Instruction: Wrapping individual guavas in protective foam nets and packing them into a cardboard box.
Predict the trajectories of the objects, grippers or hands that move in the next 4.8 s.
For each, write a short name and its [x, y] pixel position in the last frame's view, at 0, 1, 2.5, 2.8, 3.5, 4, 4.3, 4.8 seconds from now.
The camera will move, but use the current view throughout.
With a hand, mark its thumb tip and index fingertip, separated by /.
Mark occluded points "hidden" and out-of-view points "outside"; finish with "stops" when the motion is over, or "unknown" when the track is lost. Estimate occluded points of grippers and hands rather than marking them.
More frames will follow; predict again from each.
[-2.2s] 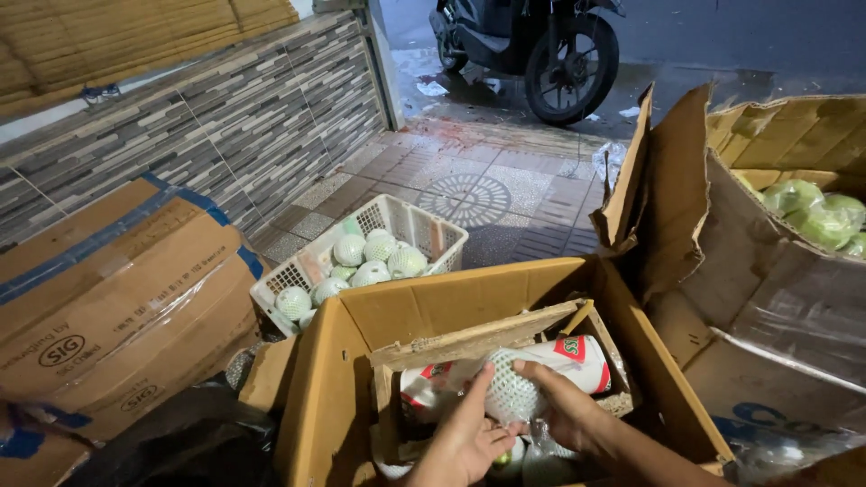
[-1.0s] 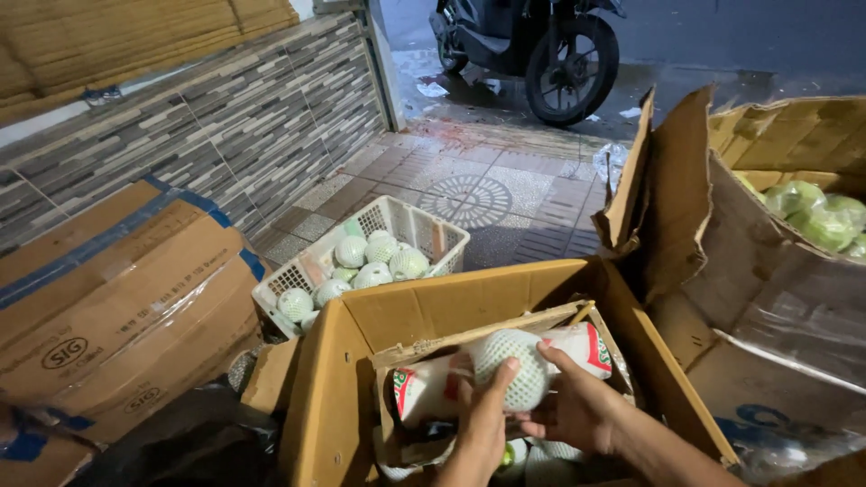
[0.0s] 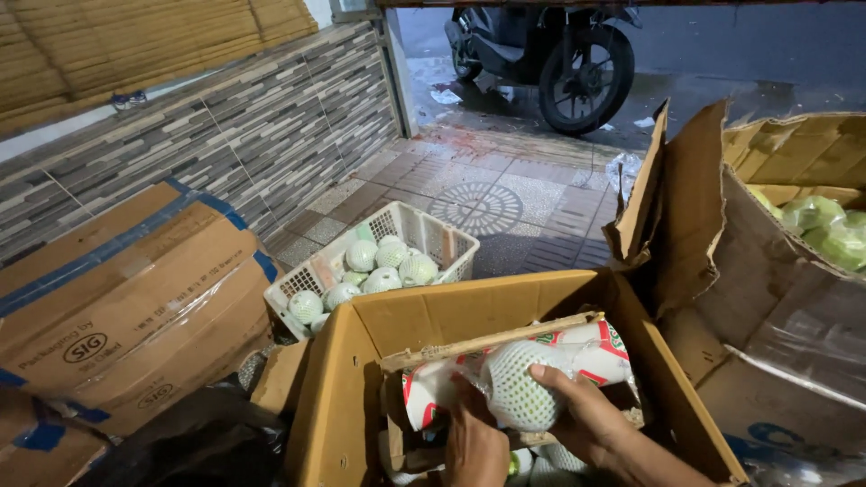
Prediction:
guava in white foam net: [524, 386] [521, 391] [510, 376] [506, 361] [519, 329] [527, 322] [531, 318] [531, 315]
left hand: [484, 418]/[458, 377] [515, 372]/[509, 376] [506, 349]/[501, 365] [504, 333]/[495, 350] [504, 297]/[506, 312] [514, 293]/[503, 320] [523, 286]/[506, 319] [513, 286]/[498, 320]
right hand: [535, 370]/[516, 360] [520, 404]/[524, 364] [594, 335]/[584, 327] [601, 323]/[600, 327] [571, 397]/[563, 408] [537, 389]/[540, 380] [526, 392]/[532, 379] [532, 395]/[533, 384]

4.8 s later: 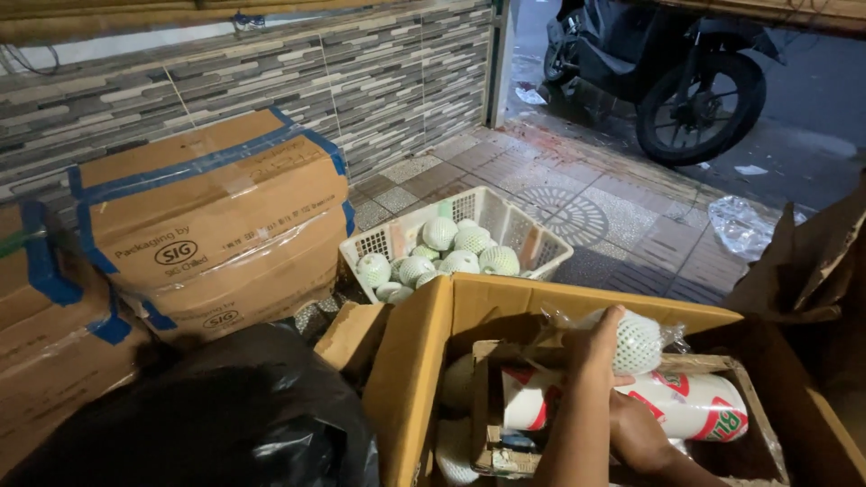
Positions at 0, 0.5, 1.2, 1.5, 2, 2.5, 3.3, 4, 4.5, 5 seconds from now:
guava in white foam net: [628, 342] [617, 335] [592, 339] [578, 335] [539, 221] [593, 280] [678, 403] [655, 421] [656, 425] [648, 435]
left hand: [619, 307]/[583, 338] [607, 303]/[594, 322] [587, 305]/[579, 322] [573, 301]/[554, 323] [538, 198]/[508, 216] [589, 260]/[564, 250] [607, 348]/[556, 340] [626, 383]/[630, 337] [637, 404]/[638, 406] [621, 406]/[622, 411]
right hand: [593, 424]/[594, 414] [612, 419]/[599, 394] [733, 421]/[696, 388] [791, 432]/[776, 417] [798, 422]/[816, 442] [661, 414]/[650, 390] [730, 426]/[663, 366] [644, 465]/[670, 370] [625, 466]/[657, 372] [617, 473]/[646, 378]

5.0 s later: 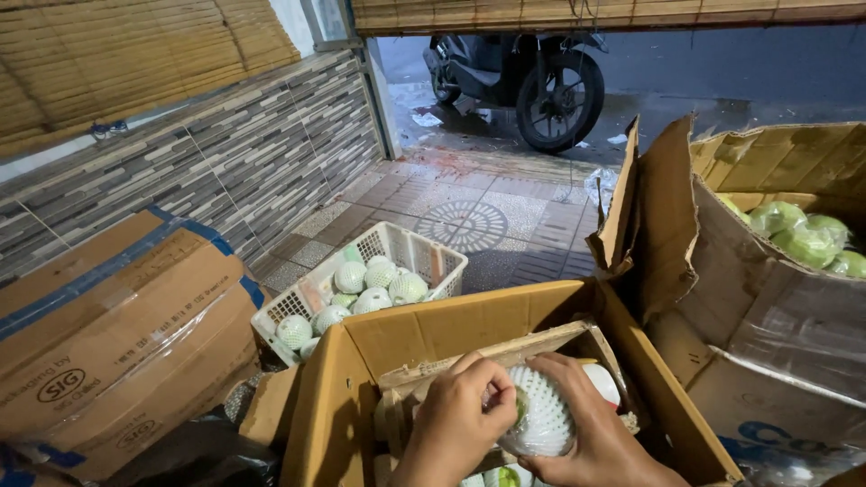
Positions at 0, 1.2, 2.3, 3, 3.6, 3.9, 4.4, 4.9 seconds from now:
guava in white foam net: [533, 411] [532, 409] [547, 420] [553, 449] [552, 431] [536, 388] [554, 417] [508, 407]
left hand: [504, 394]/[504, 399] [470, 372]/[482, 355] [491, 419]/[517, 382] [520, 385]/[530, 379] [496, 377]/[507, 368] [469, 365]/[484, 350] [488, 373]/[505, 358] [469, 361]/[471, 352]
right hand: [521, 455]/[526, 361] [526, 449]/[527, 361] [550, 464]/[542, 374] [587, 444]/[554, 398] [596, 420]/[534, 384] [528, 442]/[562, 355] [593, 375]/[560, 345] [591, 369]/[563, 356]

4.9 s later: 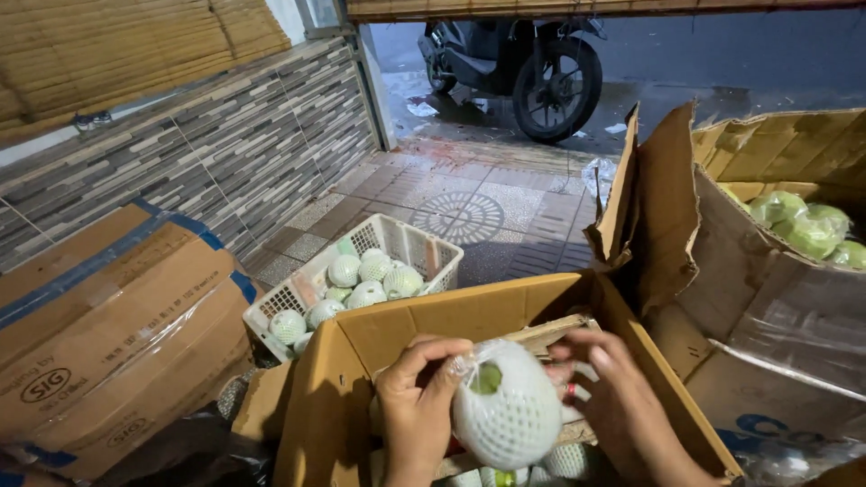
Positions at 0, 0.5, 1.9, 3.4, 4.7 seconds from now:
guava in white foam net: [506, 405] [527, 422] [526, 426] [545, 384] outside
left hand: [465, 359]/[468, 349] [477, 373]/[492, 363] [485, 377]/[489, 362] [516, 364]/[540, 365] outside
right hand: [589, 364]/[561, 351] [583, 388]/[515, 376] unknown

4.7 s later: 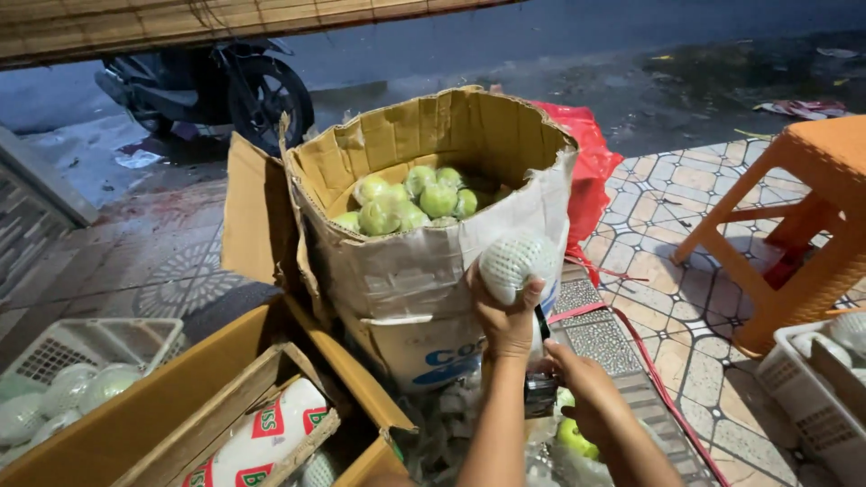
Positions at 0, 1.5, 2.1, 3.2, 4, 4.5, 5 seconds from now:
guava in white foam net: [517, 269] [523, 273] [513, 270] [514, 278] [508, 290] [501, 282] [523, 280]
left hand: [537, 282]/[483, 258] [543, 286]/[490, 263] [535, 271]/[477, 250] [524, 283]/[477, 251] [519, 281]/[482, 258] [508, 289]/[467, 258] [524, 297]/[481, 247]
right hand: [545, 340]/[534, 363] [581, 397]/[568, 375] [537, 303]/[548, 250] [538, 299]/[555, 263] [542, 304]/[551, 269] [569, 382]/[547, 394] unknown

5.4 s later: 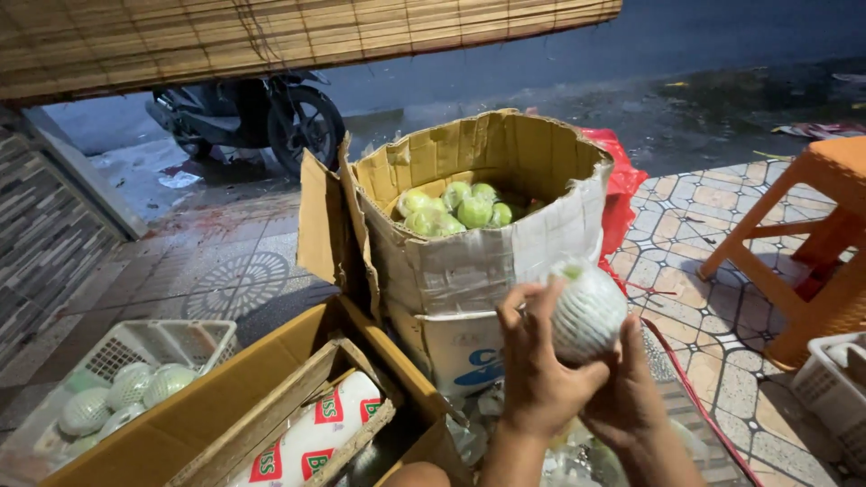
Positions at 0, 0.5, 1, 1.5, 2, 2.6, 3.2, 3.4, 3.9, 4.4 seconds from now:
guava in white foam net: [583, 314] [585, 359] [575, 352] [450, 309] [413, 326] [431, 304] [414, 322] [413, 326] [415, 331] [424, 326]
left hand: [603, 357]/[553, 285] [574, 335]/[554, 333] [529, 314]/[530, 315] [361, 317]/[362, 329] [373, 340]/[372, 313] [345, 279]/[347, 265] [349, 300]/[348, 314] [339, 305]/[346, 309] [348, 331]/[363, 325] [352, 332]/[364, 325]
right hand: [635, 319]/[564, 301] [627, 354]/[580, 329] [607, 351]/[566, 316] [478, 303]/[456, 265] [438, 320]/[410, 279] [461, 287]/[430, 260] [430, 316]/[416, 286] [424, 322]/[424, 287] [426, 325]/[422, 293] [446, 310]/[421, 287]

